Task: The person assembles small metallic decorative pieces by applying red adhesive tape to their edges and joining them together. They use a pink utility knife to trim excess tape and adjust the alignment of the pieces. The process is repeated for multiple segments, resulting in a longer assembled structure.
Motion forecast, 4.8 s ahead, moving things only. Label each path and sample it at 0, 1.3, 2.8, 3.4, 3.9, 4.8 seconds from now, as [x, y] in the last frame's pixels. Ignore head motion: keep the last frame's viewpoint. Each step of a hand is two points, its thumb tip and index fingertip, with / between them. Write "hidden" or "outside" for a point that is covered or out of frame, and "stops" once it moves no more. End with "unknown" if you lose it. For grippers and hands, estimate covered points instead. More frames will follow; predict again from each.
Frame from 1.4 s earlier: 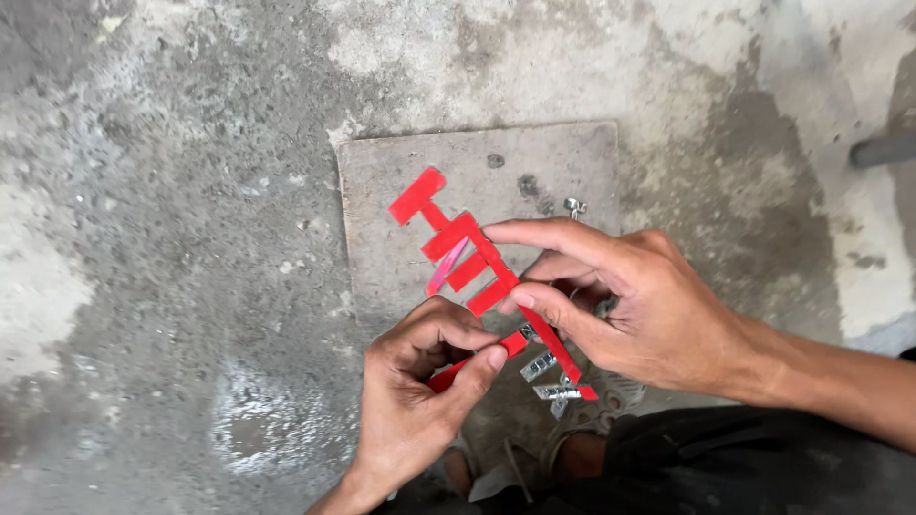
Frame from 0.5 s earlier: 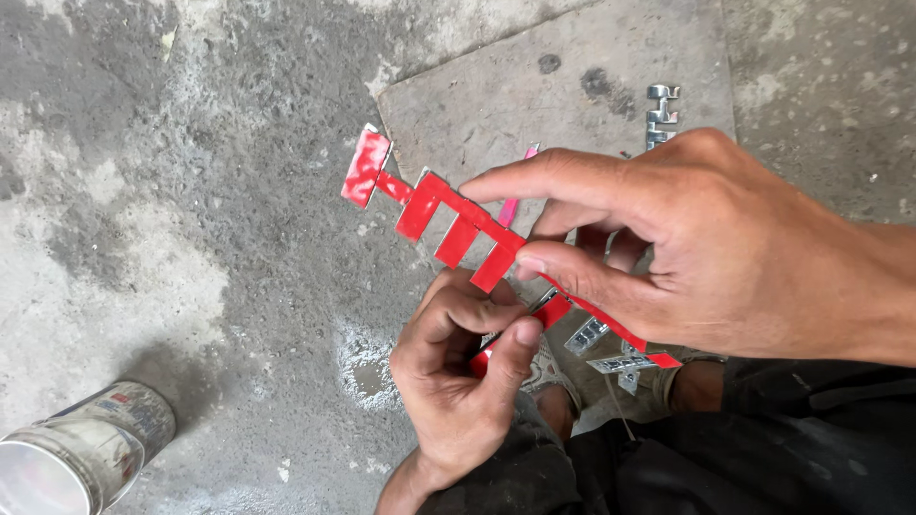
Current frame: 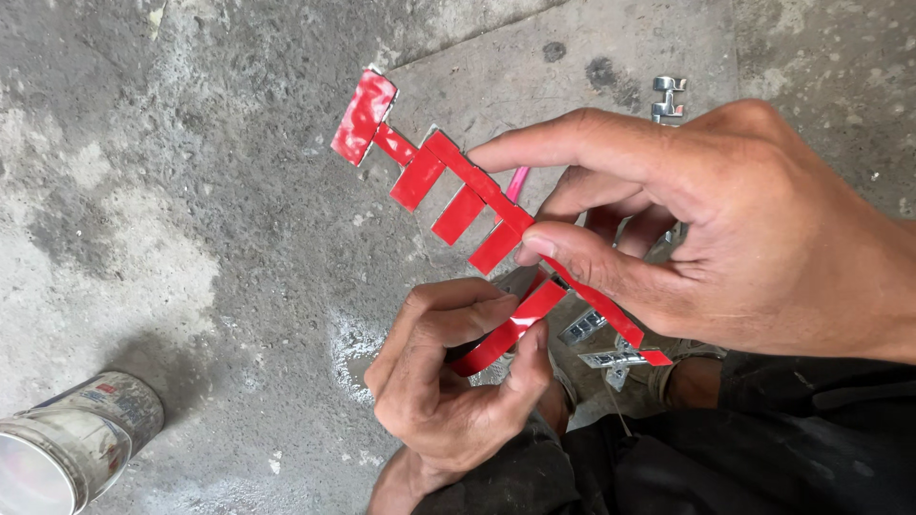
chrome letter emblem with red tape backing: [510, 226] [497, 234] [498, 229] [519, 191] [557, 179] [588, 117]
roll of red adhesive tape with gray sides: [484, 348] [486, 354] [496, 339] [471, 288] [503, 321] [524, 258]
left hand: [543, 317]/[494, 310] [550, 319]/[504, 312] [549, 309]/[513, 298] [544, 293]/[508, 292] [544, 294]/[522, 265] [548, 235]/[554, 200]
right hand: [536, 249]/[487, 156] [520, 252]/[478, 165] [534, 251]/[486, 172] [572, 298]/[509, 190] [601, 272]/[545, 172] [593, 210]/[579, 180]

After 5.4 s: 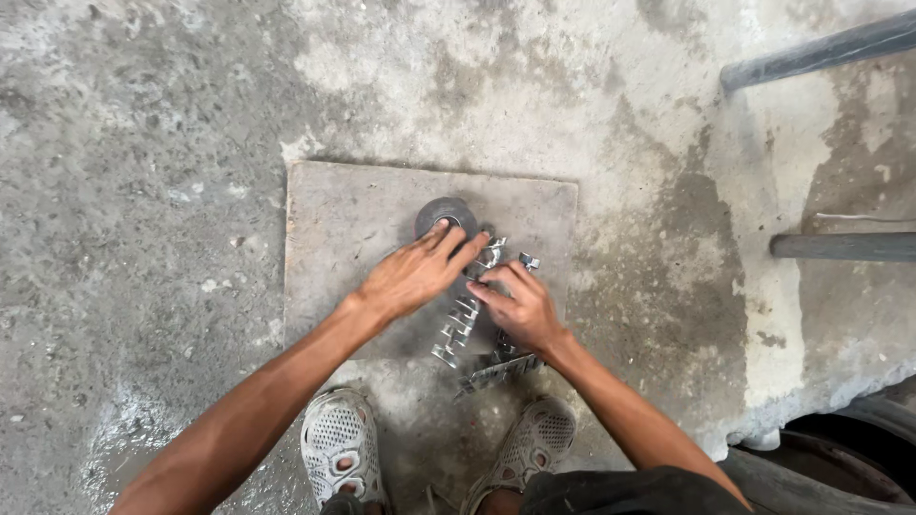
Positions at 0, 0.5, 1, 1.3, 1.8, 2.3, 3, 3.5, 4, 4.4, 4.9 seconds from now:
chrome letter emblem with red tape backing: [468, 303] [467, 273] [458, 296] [457, 300] [455, 302] [451, 306] [454, 305] [453, 309] [454, 309] [453, 305] [452, 292]
pink utility knife: [403, 298] [414, 283] [440, 310] [437, 311] [429, 325] [430, 320] hidden hidden hidden hidden [408, 280]
left hand: [448, 247]/[510, 209] [434, 271]/[426, 248] [439, 306]/[441, 285] [432, 314]/[438, 296] [423, 324]/[425, 330] [415, 339]/[437, 290] [418, 342]/[445, 295] [420, 341]/[446, 292] [422, 346]/[446, 296] [418, 354]/[440, 302] [410, 281]/[419, 254]
right hand: [429, 255]/[398, 245] [450, 273]/[439, 240] [466, 302]/[445, 267] [465, 307]/[446, 274] [464, 310]/[445, 274] [469, 316]/[446, 278] [470, 316]/[446, 279] [472, 327]/[446, 285] [470, 325]/[447, 287] [467, 316]/[446, 281] [458, 290]/[429, 267]

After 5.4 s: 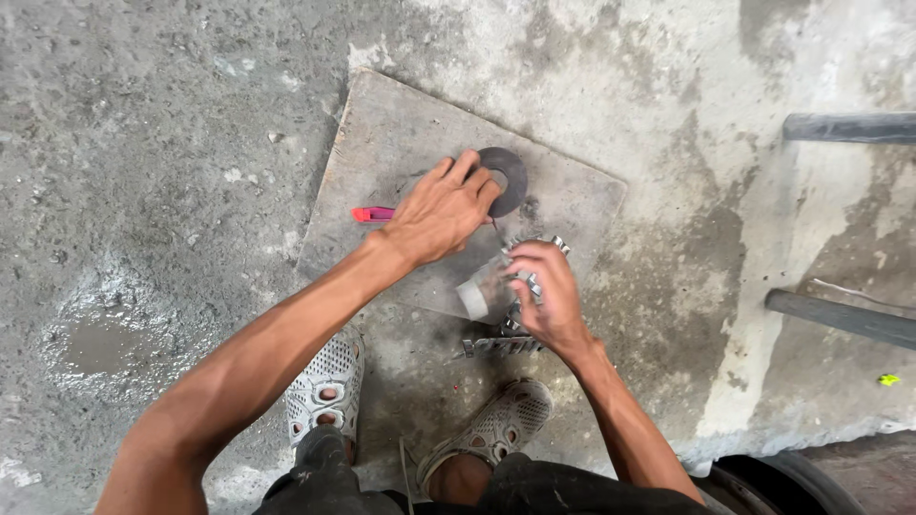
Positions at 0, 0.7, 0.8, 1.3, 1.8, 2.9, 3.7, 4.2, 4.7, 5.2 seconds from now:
chrome letter emblem with red tape backing: [524, 269] [546, 283] [535, 288] [532, 293] [512, 303] [503, 314] [507, 315] [511, 311] [523, 302] [528, 304]
roll of red adhesive tape with gray sides: [494, 182] [437, 278] [444, 299] [434, 353] [418, 390] [412, 408] [419, 407] [442, 400] [428, 390] [416, 388]
left hand: [497, 212]/[506, 179] [413, 275]/[431, 258] [422, 292]/[442, 280] [432, 347]/[437, 342] [458, 402]/[456, 377] [462, 412]/[460, 387] [473, 409]/[476, 387] [475, 403]/[483, 384] [479, 403]/[482, 377] [473, 397]/[470, 380]
right hand: [471, 247]/[475, 223] [541, 303]/[531, 276] [529, 316]/[530, 272] [527, 336]/[537, 275] [511, 356]/[525, 283] [502, 364]/[515, 297] [506, 370]/[517, 299] [508, 368]/[515, 300] [491, 393]/[490, 336] [492, 396]/[495, 341]

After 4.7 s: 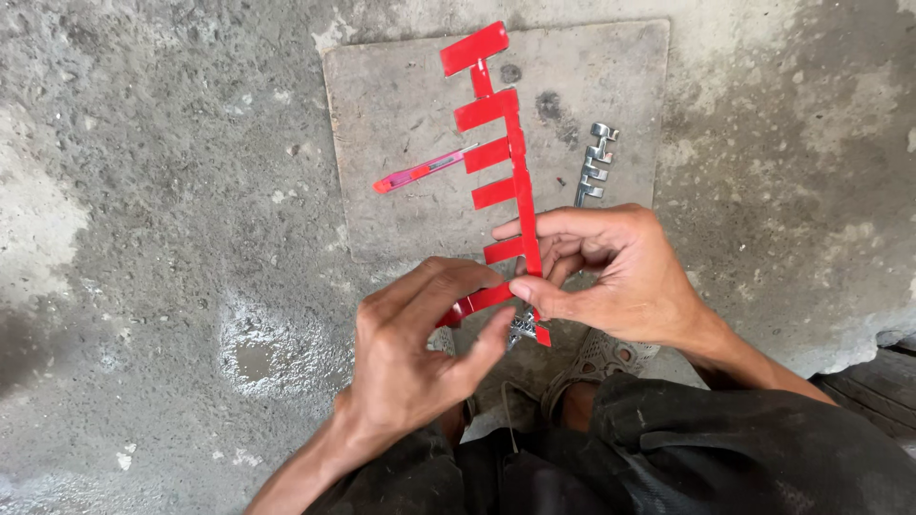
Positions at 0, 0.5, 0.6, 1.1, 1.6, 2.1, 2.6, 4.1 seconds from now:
chrome letter emblem with red tape backing: [521, 189] [526, 189] [522, 192] [518, 191] [523, 184] [558, 144] [509, 168] [514, 189]
roll of red adhesive tape with gray sides: [455, 310] [448, 313] [445, 313] [446, 302] [488, 255] [491, 201] [483, 105] [485, 129]
pink utility knife: [425, 169] [425, 169] [425, 169] [425, 169] [425, 169] [425, 169] [425, 169] [504, 185]
left hand: [499, 306]/[491, 279] [494, 303]/[486, 287] [493, 302]/[486, 290] [489, 287]/[486, 284] [509, 238]/[513, 238] [501, 208]/[511, 159] [501, 135]/[544, 95] [491, 211]/[494, 180]
right hand: [519, 295]/[500, 238] [520, 298]/[505, 241] [519, 300]/[501, 244] [510, 289]/[489, 244] [487, 251]/[474, 209] [490, 186]/[479, 145] [480, 128]/[454, 98] [517, 193]/[510, 154]

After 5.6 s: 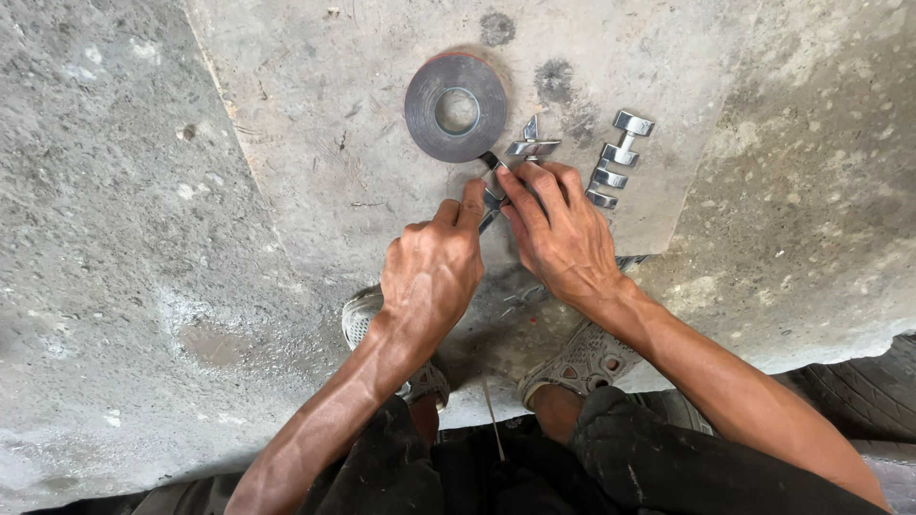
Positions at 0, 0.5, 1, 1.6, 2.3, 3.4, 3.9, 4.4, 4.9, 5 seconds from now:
chrome letter emblem with red tape backing: [492, 203] [489, 202] [479, 216] [710, 115] [524, 250] [476, 289] [467, 299] [591, 227] [699, 227] [711, 216]
roll of red adhesive tape with gray sides: [457, 109] [457, 109] [457, 99] [184, 133] [430, 273] [420, 371] [397, 448] [424, 406] stops
left hand: [459, 238]/[470, 178] [453, 240]/[463, 185] [459, 151]/[465, 98] [220, 193]/[159, 181] [427, 351]/[444, 334] [404, 423]/[423, 381] [431, 492]/[428, 454] [435, 446]/[423, 416] [436, 467]/[427, 416] [444, 462]/[431, 414]
right hand: [501, 205]/[495, 160] [504, 205]/[499, 160] [490, 208]/[476, 185] [603, 161]/[580, 166] [519, 313]/[515, 301] [512, 384]/[488, 344] [509, 394]/[485, 354] [558, 349]/[544, 298] [601, 312]/[608, 269] [606, 310]/[609, 264]

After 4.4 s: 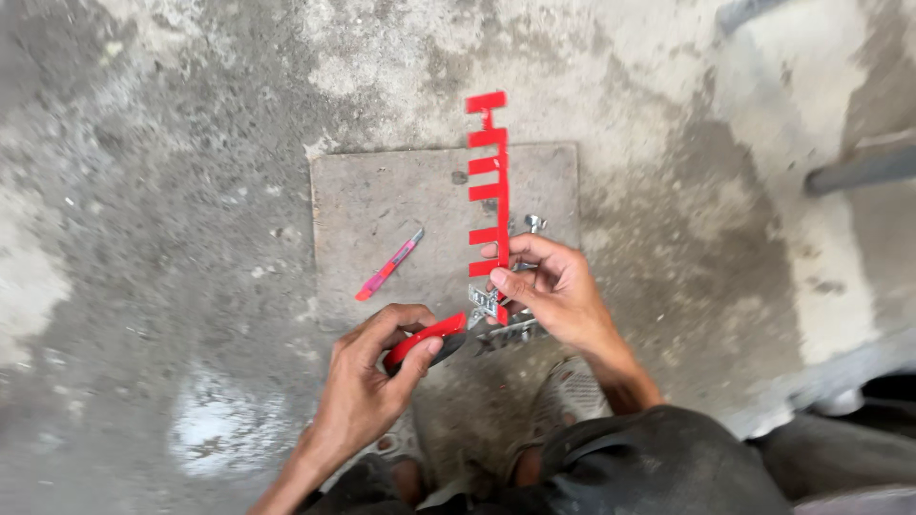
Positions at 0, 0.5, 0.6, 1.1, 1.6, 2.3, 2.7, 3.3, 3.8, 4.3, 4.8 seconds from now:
chrome letter emblem with red tape backing: [499, 207] [538, 202] [540, 196] [520, 200] [481, 212] [476, 216] [457, 219] [456, 218] [454, 218] [475, 213] [471, 220]
roll of red adhesive tape with gray sides: [425, 345] [431, 327] [434, 324] [430, 326] [412, 341] [414, 347] [411, 352] [415, 349] stops
left hand: [435, 345]/[428, 322] [438, 324]/[432, 300] [442, 321]/[435, 299] [438, 320]/[431, 300] [425, 333]/[422, 323] [418, 323]/[416, 326] [416, 331]/[409, 335] [416, 329]/[411, 335] [420, 325]/[415, 331] [432, 328]/[428, 325] [432, 327]/[431, 329]
right hand: [498, 276]/[488, 258] [515, 257]/[515, 239] [517, 256]/[514, 237] [505, 261]/[506, 249] [474, 280]/[473, 268] [457, 286]/[454, 271] [449, 296]/[451, 286] [449, 297]/[449, 286] [450, 300]/[451, 286] [468, 285]/[460, 273] [465, 293]/[460, 280]

